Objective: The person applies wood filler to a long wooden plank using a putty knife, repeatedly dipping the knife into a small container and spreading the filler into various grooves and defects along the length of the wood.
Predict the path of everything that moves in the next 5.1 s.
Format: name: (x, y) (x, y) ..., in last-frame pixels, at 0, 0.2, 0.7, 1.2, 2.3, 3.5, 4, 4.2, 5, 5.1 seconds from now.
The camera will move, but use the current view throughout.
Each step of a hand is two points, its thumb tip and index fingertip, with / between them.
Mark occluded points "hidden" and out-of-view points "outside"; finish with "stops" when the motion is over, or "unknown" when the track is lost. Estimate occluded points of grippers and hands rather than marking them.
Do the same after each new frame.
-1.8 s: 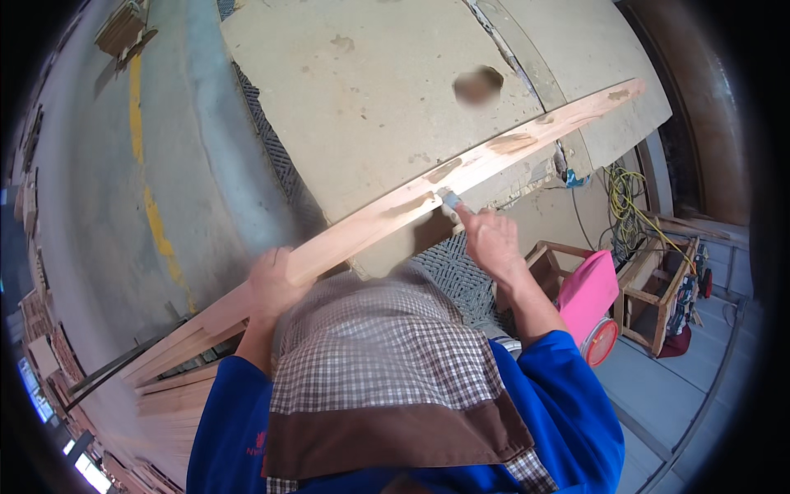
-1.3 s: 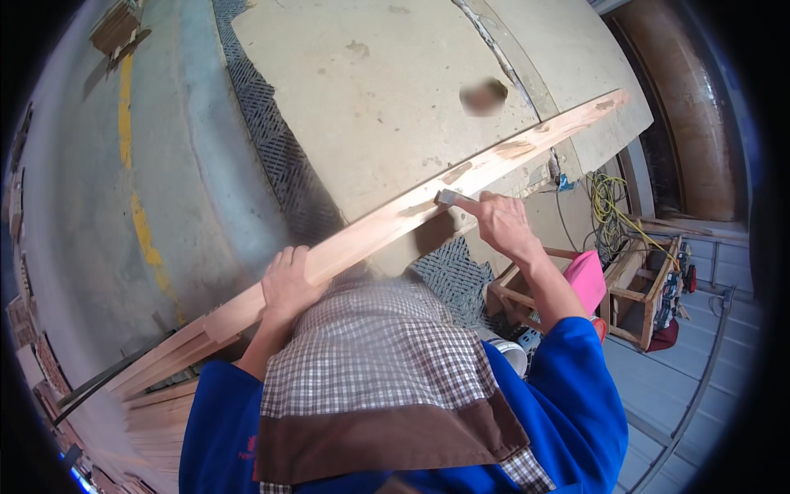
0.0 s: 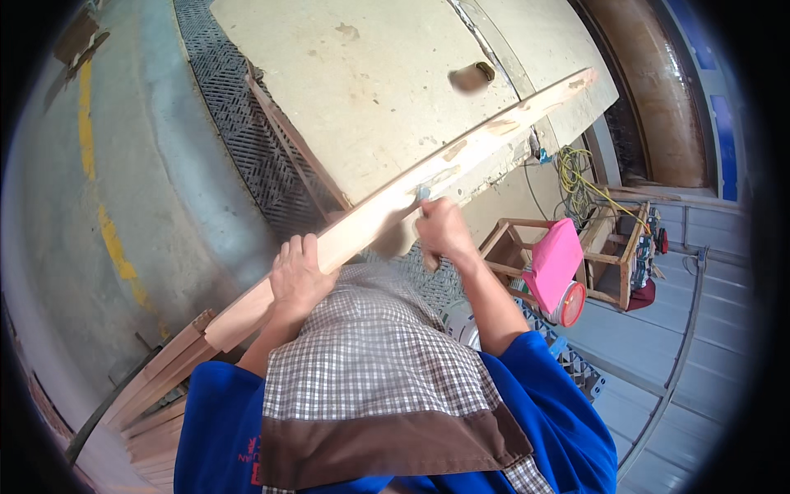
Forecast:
long wooden plank: (417, 183) (415, 180) (406, 188) (404, 193) (395, 199) (377, 210) (379, 211) (379, 209) (390, 201) (389, 202)
putty knife with wooden handle: (425, 204) (421, 214) (451, 186) (414, 207) (412, 216) (378, 246) (384, 247) (375, 272) (413, 219) (394, 242)
left hand: (334, 268)/(313, 242) (333, 266)/(312, 241) (335, 265)/(315, 243) (335, 262)/(315, 243) (255, 285)/(240, 274) (252, 285)/(240, 298) stops
right hand: (424, 220)/(426, 215) (424, 223)/(421, 214) (452, 191)/(447, 192) (421, 222)/(418, 216) (429, 236)/(418, 216) (390, 269)/(381, 246) (386, 262)/(386, 251) (375, 281)/(372, 267) (413, 234)/(411, 226) (401, 257)/(397, 256)

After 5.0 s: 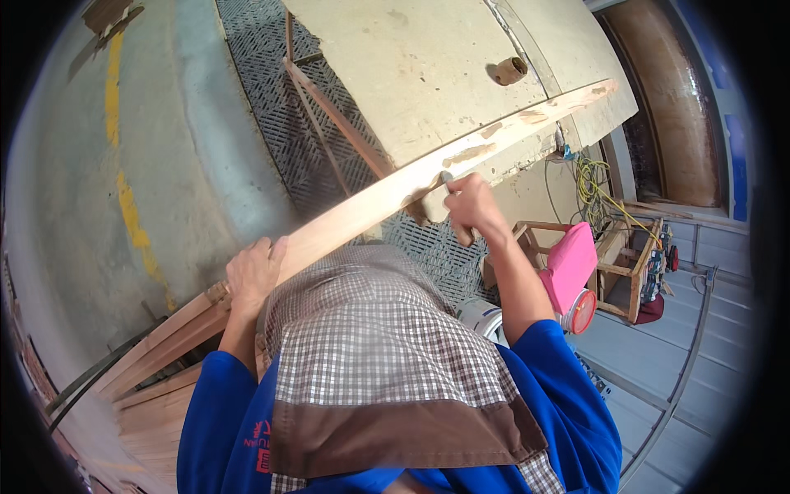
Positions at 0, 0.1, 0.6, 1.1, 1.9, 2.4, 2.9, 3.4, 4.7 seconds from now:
long wooden plank: (430, 170) (428, 172) (414, 178) (408, 187) (446, 159) (455, 153) (437, 164) (472, 140) (411, 201)
putty knife with wooden handle: (451, 189) (431, 209) (429, 239) (420, 249) (474, 267) (457, 270) (429, 236) (438, 226) (478, 234)
left hand: (282, 240)/(265, 255) (283, 240)/(266, 256) (275, 241)/(268, 246) (234, 276)/(237, 267) (253, 277)/(236, 252) (220, 274)/(226, 262) (216, 259)/(232, 253) (217, 259)/(223, 254) (241, 268)/(244, 261)
right hand: (450, 202)/(448, 197) (437, 222)/(432, 223) (436, 237)/(426, 224) (411, 258)/(401, 239) (463, 245)/(461, 224) (446, 252)/(442, 234) (427, 249)/(425, 223) (437, 240)/(438, 215) (471, 239)/(476, 217)

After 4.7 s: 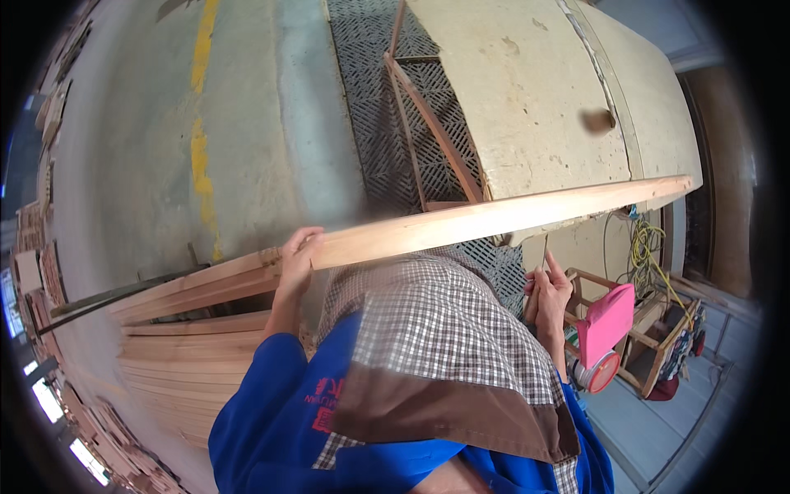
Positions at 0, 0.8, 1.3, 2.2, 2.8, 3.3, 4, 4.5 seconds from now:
long wooden plank: (494, 219) (508, 199) (511, 197) (505, 200) (497, 200) stops
putty knife with wooden handle: (544, 264) (502, 250) (500, 225) (484, 232) (423, 242) (368, 255) (408, 245) (504, 229)
left hand: (319, 236)/(322, 231) (314, 218)/(327, 230) (298, 223)/(310, 230) (312, 223)/(323, 230) (325, 218)/(335, 227) (328, 217)/(338, 225) (323, 217)/(335, 227) (314, 221)/(325, 229)
right hand: (538, 267)/(546, 249) (494, 258)/(501, 236) (498, 239)/(508, 216) (480, 246)/(487, 224) (425, 262)/(425, 236) (379, 276)/(374, 251) (427, 252)/(402, 236) (519, 241)/(494, 218)

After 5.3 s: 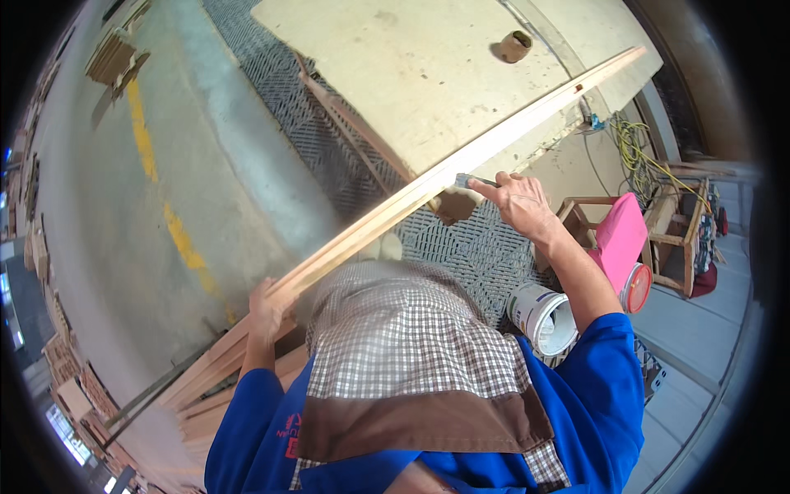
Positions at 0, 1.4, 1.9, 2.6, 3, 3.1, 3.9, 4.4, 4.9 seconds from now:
long wooden plank: (469, 158) (542, 95) (546, 93) (559, 90) (559, 92) (559, 92) (559, 88) (563, 89) (572, 90)
putty knife with wooden handle: (476, 183) (610, 188) (612, 130) (611, 70) (608, 74) (609, 75) (616, 90) (624, 76) (626, 86)
left hand: (265, 278)/(278, 278) (501, 135)/(486, 112) (500, 141)/(487, 120) (529, 129)/(514, 103) (529, 127)/(517, 109) (529, 127)/(517, 109) (531, 123)/(517, 108) (535, 123)/(524, 110) (548, 120)/(530, 107)
right hand: (498, 193)/(472, 180) (615, 181)/(603, 166) (610, 129)/(608, 114) (609, 77)/(613, 63) (613, 86)/(608, 71) (614, 89)/(610, 72) (615, 83)/(608, 82) (630, 87)/(624, 75) (627, 84)/(619, 77)

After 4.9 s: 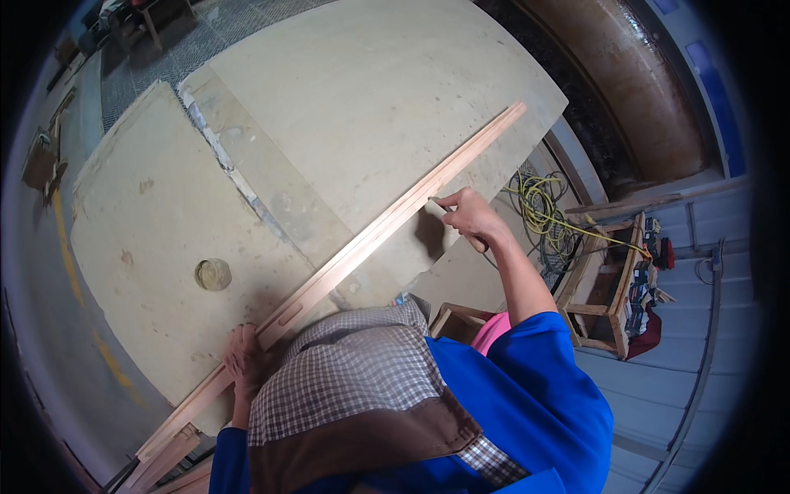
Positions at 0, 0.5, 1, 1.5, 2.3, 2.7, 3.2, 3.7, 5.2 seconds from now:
long wooden plank: (343, 264) (335, 271) (325, 282) (322, 284) (322, 284) (322, 285) (313, 292) (310, 294) (269, 327)
putty knife with wooden handle: (452, 215) (448, 203) (418, 237) (441, 231) (409, 230) (424, 225) (391, 248) (405, 258) (261, 288)
small round container of wood filler: (214, 274) (214, 274) (214, 274) (214, 274) (214, 274) (214, 274) (214, 274) (214, 274) (246, 280)
left hand: (284, 339)/(255, 334) (283, 341)/(254, 336) (281, 341)/(259, 332) (277, 339)/(259, 334) (278, 338)/(258, 334) (277, 340)/(257, 334) (280, 341)/(260, 332) (279, 338)/(261, 333) (256, 292)/(238, 262)
right hand: (449, 216)/(443, 200) (446, 197)/(441, 198) (414, 232)/(411, 232) (427, 226)/(424, 209) (421, 247)/(408, 228) (426, 237)/(423, 226) (398, 266)/(392, 242) (401, 258)/(399, 244) (266, 293)/(270, 292)

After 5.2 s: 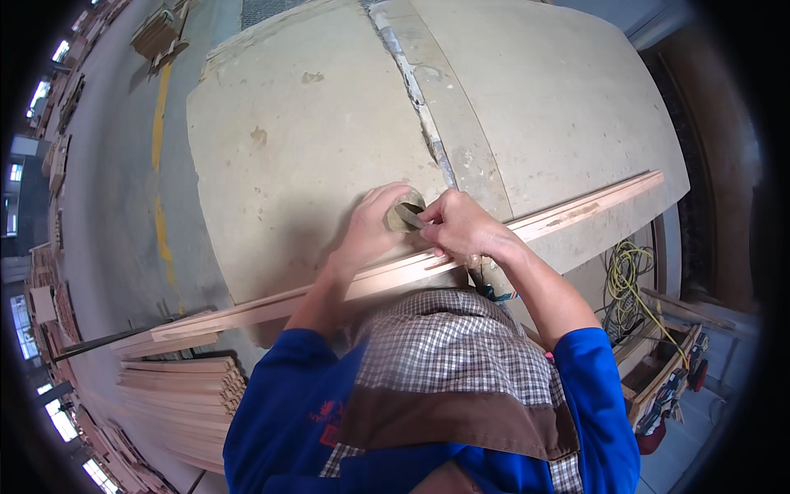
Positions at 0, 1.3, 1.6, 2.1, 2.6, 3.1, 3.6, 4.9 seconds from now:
long wooden plank: (413, 266) (453, 250) (452, 251) (452, 249) (453, 248) (458, 244) (464, 239) (466, 239)
putty knife with wooden handle: (425, 225) (549, 240) (533, 244) (528, 249) (490, 261) (486, 259) (588, 224) (525, 242)
small round container of wood filler: (405, 211) (386, 200) stops
left hand: (407, 227)/(406, 190) (364, 292)/(355, 259) (371, 294)/(355, 266) (366, 291)/(356, 264) (364, 291)/(355, 265) (359, 287)/(354, 265) stops
right hand: (431, 232)/(428, 233) (548, 259)/(552, 236) (537, 266)/(535, 242) (527, 265)/(530, 241) (506, 274)/(504, 250) (505, 272)/(498, 249) (580, 236)/(586, 215) (534, 259)/(527, 238)

